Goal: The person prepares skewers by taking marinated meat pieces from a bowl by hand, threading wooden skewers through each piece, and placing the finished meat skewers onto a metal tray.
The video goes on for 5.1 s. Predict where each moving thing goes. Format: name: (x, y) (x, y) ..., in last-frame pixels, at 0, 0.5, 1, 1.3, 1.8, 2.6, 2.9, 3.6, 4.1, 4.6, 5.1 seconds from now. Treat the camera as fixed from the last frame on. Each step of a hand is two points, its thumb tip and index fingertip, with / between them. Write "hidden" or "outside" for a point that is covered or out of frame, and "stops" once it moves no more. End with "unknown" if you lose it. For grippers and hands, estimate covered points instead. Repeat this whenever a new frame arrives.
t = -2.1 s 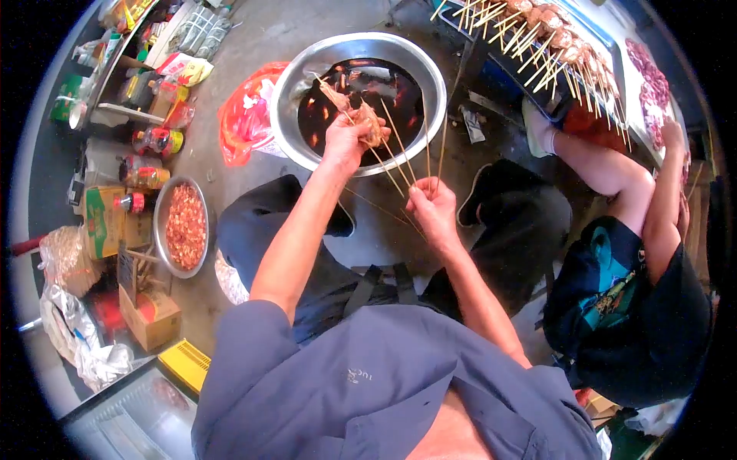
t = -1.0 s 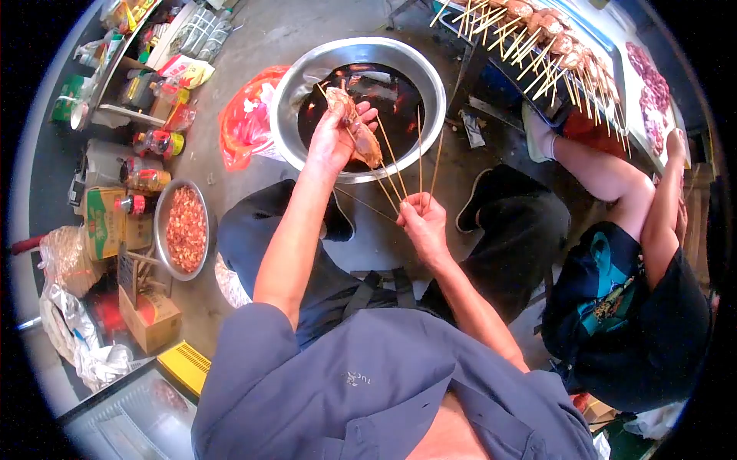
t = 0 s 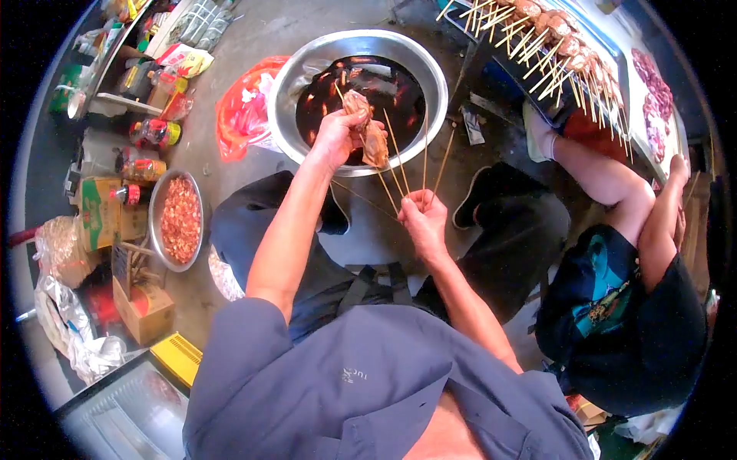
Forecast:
meat skewer: (368, 133) (366, 135) (376, 142) (383, 134) outside outside outside hidden hidden hidden hidden
bunch of wooden skewers: (423, 164) (418, 170) (419, 158) (425, 147) (405, 157) (405, 161) (400, 161) (423, 179) (431, 209) (437, 199) (420, 181)
left hand: (364, 110)/(371, 108) (363, 111)/(368, 108) (376, 121)/(380, 120) (385, 119)/(389, 116) outside (550, 105)/(597, 65) (554, 97)/(580, 80) (366, 73)/(360, 66) (357, 145)/(358, 137) (365, 129)/(369, 122) (361, 123)/(368, 106)
right hand: (405, 199)/(406, 201) (400, 203)/(401, 203) (396, 186)/(397, 188) (401, 176)/(400, 177) (394, 198)/(391, 202) (398, 201)/(392, 206) (396, 204)/(390, 209) (411, 210)/(406, 212) (420, 240)/(414, 241) (424, 230)/(419, 229) (412, 214)/(406, 213)

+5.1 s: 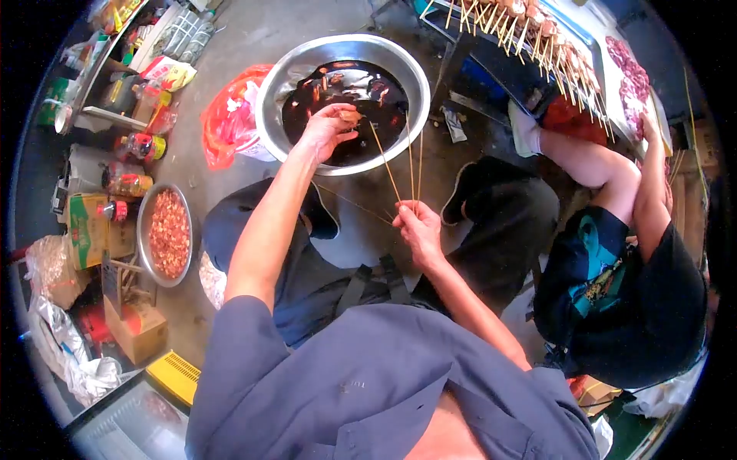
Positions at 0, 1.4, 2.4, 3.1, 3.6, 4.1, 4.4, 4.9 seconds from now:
bunch of wooden skewers: (409, 175) (404, 173) (404, 169) (408, 144) (410, 149) (415, 154) (414, 152) (402, 154)
marinated meat piece: (348, 117) (352, 108) (363, 116) (377, 128) (383, 133) (388, 132) (388, 134) (375, 136)
marinated meat piece: hidden hidden hidden hidden hidden (370, 123) (355, 108) (345, 98)
left hand: (347, 122)/(354, 106) (351, 106)/(361, 102) (368, 113)/(373, 115) (357, 104)/(360, 112) (355, 117)/(342, 109) (365, 135)/(360, 122) (364, 114)/(360, 105) (346, 91)/(352, 90)
right hand: (403, 207)/(397, 207) (398, 204)/(393, 205) (393, 200)/(388, 200) (395, 172)/(389, 170) (398, 180)/(392, 177) (401, 179)/(395, 176) (398, 179)/(393, 175) (390, 184)/(385, 181)

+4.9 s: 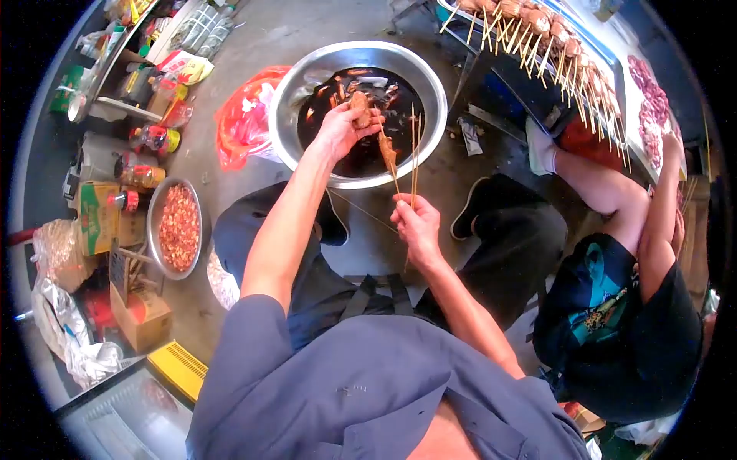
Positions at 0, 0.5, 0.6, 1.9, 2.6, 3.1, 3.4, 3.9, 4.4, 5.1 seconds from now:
bunch of wooden skewers: (415, 172) (406, 172) (406, 172) (417, 144) (397, 165) (397, 176) (399, 176) (403, 175) (407, 177) (416, 159)
marinated meat piece: (388, 152) (379, 156) (379, 156) (385, 145) (364, 123) (365, 121) (369, 121) (371, 120) (377, 124) (399, 143)
marinated meat piece: (360, 109) (350, 98) (351, 98) (374, 110) (341, 91) (341, 91) (346, 92) (346, 92) (353, 96) (382, 107)
left hand: (361, 103)/(368, 102) (349, 92)/(358, 90) (352, 93)/(359, 91) (374, 107)/(383, 106) (358, 108)/(362, 106) (360, 110)/(364, 105) (365, 111)/(369, 107) (366, 109)/(374, 107) (377, 116)/(381, 111) (394, 123)/(402, 116)
right hand: (400, 202)/(395, 198) (394, 205)/(389, 202) (394, 204)/(388, 201) (403, 173)/(396, 172) (406, 200)/(399, 203) (405, 214)/(398, 212) (406, 212)/(400, 212) (408, 211)/(406, 210) (408, 212)/(408, 213) (415, 191)/(413, 190)

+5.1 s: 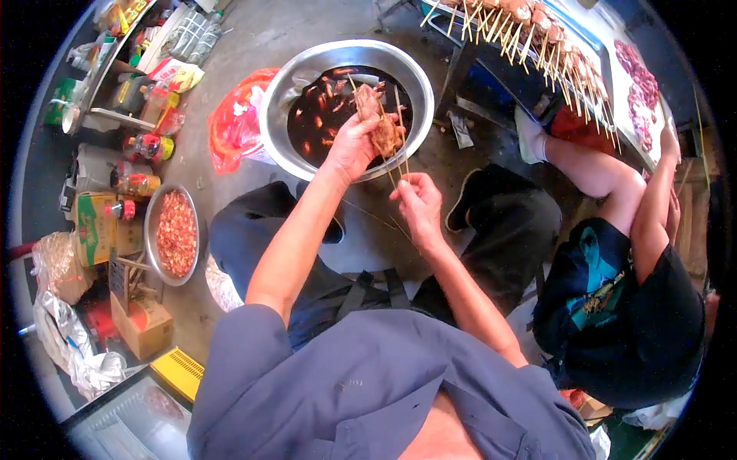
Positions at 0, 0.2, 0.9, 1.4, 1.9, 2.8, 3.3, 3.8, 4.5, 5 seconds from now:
bunch of wooden skewers: (403, 152) (398, 167) (398, 169) (398, 171) (392, 162) (396, 154) (396, 153) (391, 141) (286, 130) (291, 125)
marinated meat piece: (387, 137) (378, 151) (377, 153) (385, 167) (379, 156) (377, 5) outside outside hidden hidden
marinated meat piece: (367, 102) (361, 118) (359, 117) (377, 131) (364, 121) outside outside outside hidden hidden
left hand: (379, 117)/(388, 110) (361, 107)/(367, 105) (361, 109)/(368, 111) (383, 128)/(387, 130) (366, 116)/(370, 114) outside (527, 1)/outside (361, 108)/(362, 98) (364, 140)/(374, 116) (365, 138)/(373, 117)
right hand: (403, 183)/(402, 182) (400, 198)/(398, 198) (400, 200)/(399, 200) (396, 196)/(395, 195) (395, 190)/(393, 191) (399, 200)/(392, 202) (399, 198)/(393, 199) (397, 190)/(391, 188) (327, 160)/(325, 149) (334, 152)/(332, 144)

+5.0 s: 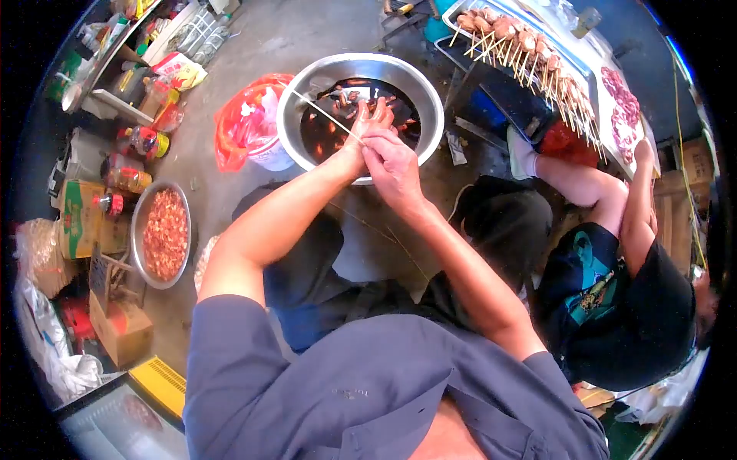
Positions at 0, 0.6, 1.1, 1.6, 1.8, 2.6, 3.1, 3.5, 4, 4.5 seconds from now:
bunch of wooden skewers: (328, 117) (335, 97) (332, 100) (350, 108) (337, 117) (336, 105) (447, 214) (429, 230) (407, 238) hidden
left hand: (383, 144)/(390, 125) (378, 137)/(387, 117) (380, 143)/(387, 123) (382, 147)/(393, 121) (384, 149)/(390, 121) (379, 120)/(393, 109) (346, 125)/(350, 106) (363, 124)/(365, 108) (356, 116)/(359, 98) (359, 119)/(365, 99)
right hand: (367, 147)/(366, 140) (375, 140)/(374, 132) (375, 141)/(373, 133) (376, 141)/(374, 133) (375, 147)/(373, 139) (379, 145)/(377, 135) (434, 229)/(431, 239) (419, 242)/(414, 247) (401, 253)/(405, 249) (400, 248)/(403, 246)

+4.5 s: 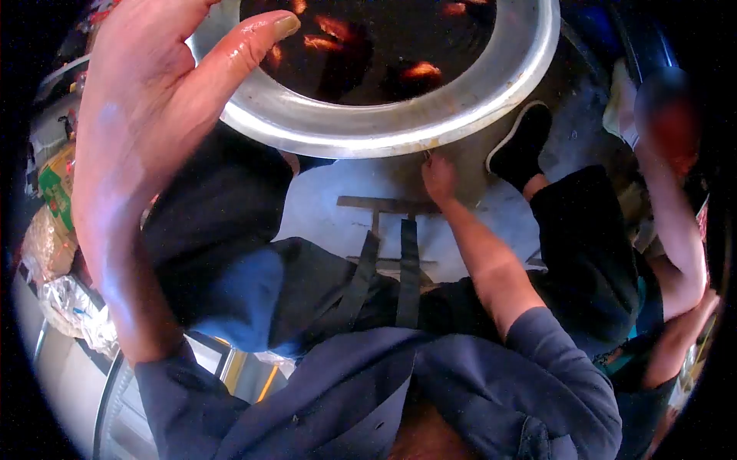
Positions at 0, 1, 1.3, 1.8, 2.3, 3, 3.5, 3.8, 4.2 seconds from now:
bunch of wooden skewers: hidden hidden hidden hidden hidden (485, 169) (470, 256) (402, 278) (522, 273)
thin wooden skewer: hidden hidden hidden hidden hidden (429, 226) (382, 357) (365, 329) (517, 397)
thin wooden skewer: hidden hidden hidden hidden hidden (438, 200) (434, 270) (439, 268) (458, 298)
left hand: (293, 32)/outside (246, 62)/outside (246, 58)/outside (259, 50)/outside (295, 55)/outside (361, 107)/(381, 62) (277, 48)/outside (265, 7)/outside outside
right hand: (426, 164)/(430, 160) (412, 131)/(408, 136) (419, 118)/(413, 123) (422, 117)/(416, 121) (430, 115)/(424, 117) (493, 143)/(492, 151) (451, 263)/(443, 256) (392, 316)/(384, 307) (489, 300)/(459, 292)

